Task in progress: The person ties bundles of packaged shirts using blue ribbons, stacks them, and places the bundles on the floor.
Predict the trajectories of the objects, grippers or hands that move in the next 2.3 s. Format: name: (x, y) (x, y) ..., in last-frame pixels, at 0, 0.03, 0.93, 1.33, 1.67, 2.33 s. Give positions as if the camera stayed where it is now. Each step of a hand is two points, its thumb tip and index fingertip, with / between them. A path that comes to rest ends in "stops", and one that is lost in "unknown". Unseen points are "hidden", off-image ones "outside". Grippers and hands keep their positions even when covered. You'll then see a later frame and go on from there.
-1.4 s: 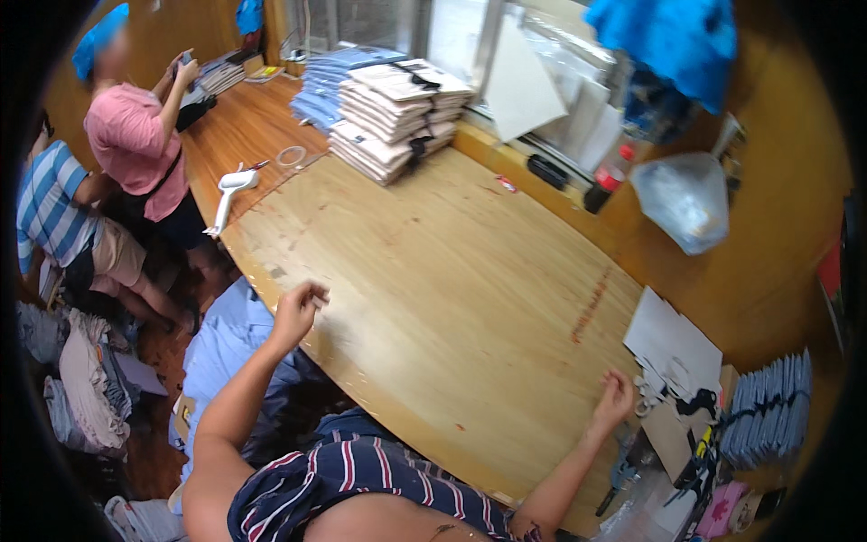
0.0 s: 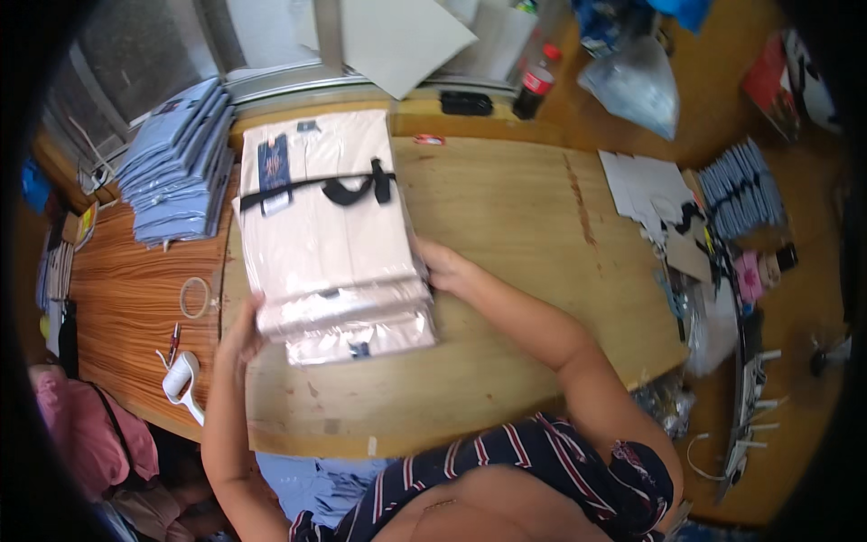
stack of packaged pale pink shirt bundles: (332, 237) (350, 254) (518, 327) (538, 361) (589, 427) (587, 451)
ribbon-tied bundle of pale pink shirts: hidden hidden (313, 221) (471, 203) (524, 331) (543, 354)
left hand: (262, 289)/(280, 286) (278, 315)/(291, 308) (273, 210)/(270, 201) (401, 149)/(407, 156) (463, 314)/(454, 298) (440, 342)/(443, 339)
right hand: (393, 222)/(377, 231) (411, 243)/(393, 248) (572, 349)/(558, 336) (572, 354)/(557, 335) (574, 344)/(555, 334) (582, 357)/(563, 336)

